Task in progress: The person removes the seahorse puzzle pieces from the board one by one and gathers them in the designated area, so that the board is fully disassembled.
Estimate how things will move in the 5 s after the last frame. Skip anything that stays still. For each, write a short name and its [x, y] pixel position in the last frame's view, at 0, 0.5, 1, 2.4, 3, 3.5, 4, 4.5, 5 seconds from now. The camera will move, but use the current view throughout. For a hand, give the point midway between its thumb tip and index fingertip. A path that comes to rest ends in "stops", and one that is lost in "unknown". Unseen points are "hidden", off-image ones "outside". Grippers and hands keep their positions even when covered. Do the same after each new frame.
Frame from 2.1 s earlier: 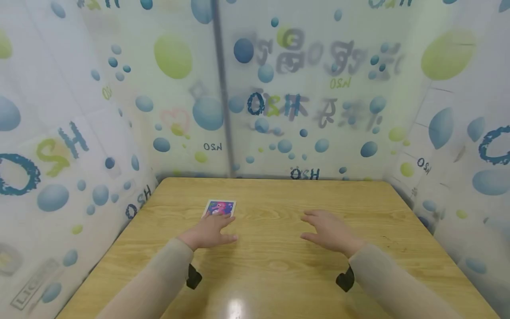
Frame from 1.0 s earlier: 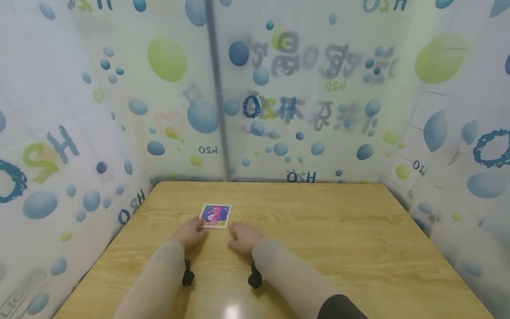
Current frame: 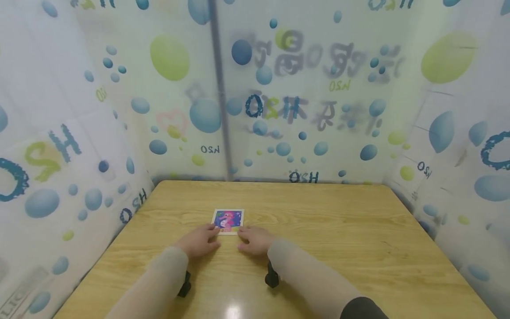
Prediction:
seahorse puzzle board with white border: [228, 222] [243, 229] [260, 234] [281, 247] stops
left hand: [215, 236] [232, 246] [250, 252] [273, 268] stops
right hand: [232, 239] [250, 248] [270, 255] [294, 275] [294, 275] [293, 266] [271, 235] [266, 235] [266, 236]

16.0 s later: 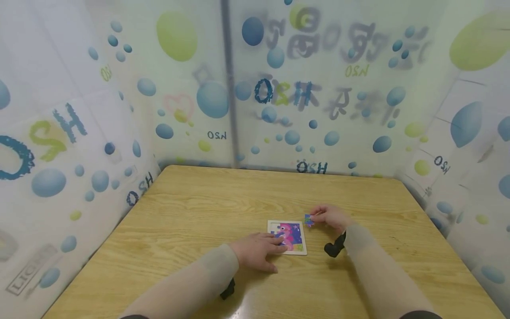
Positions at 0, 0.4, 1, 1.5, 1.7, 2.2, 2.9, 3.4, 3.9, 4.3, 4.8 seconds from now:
blue and green puzzle piece: [309, 220] [318, 220] [325, 224] stops
right hand: [306, 217] [314, 218] [323, 222] [323, 222] [322, 221] [309, 215] [281, 220] [273, 228] stops

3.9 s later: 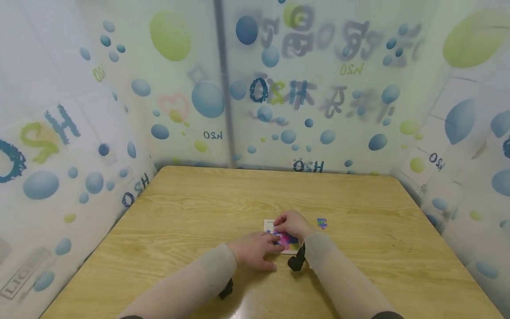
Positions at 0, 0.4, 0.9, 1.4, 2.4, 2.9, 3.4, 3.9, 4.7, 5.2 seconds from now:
right hand: [270, 227] [270, 228] [270, 228] [270, 228] [271, 225] [274, 226] [275, 226] [277, 225] stops

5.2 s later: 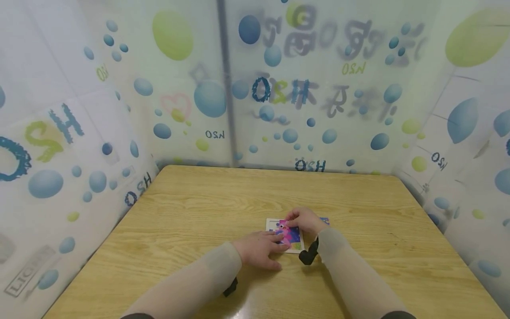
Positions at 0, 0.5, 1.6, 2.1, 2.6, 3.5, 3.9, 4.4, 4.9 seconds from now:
pink seahorse head puzzle piece: [284, 224] [284, 221] [330, 218] [339, 222] stops
right hand: [282, 222] [283, 220] [327, 218] [337, 221] [339, 221] [340, 221] [338, 218] [311, 211] [287, 222]

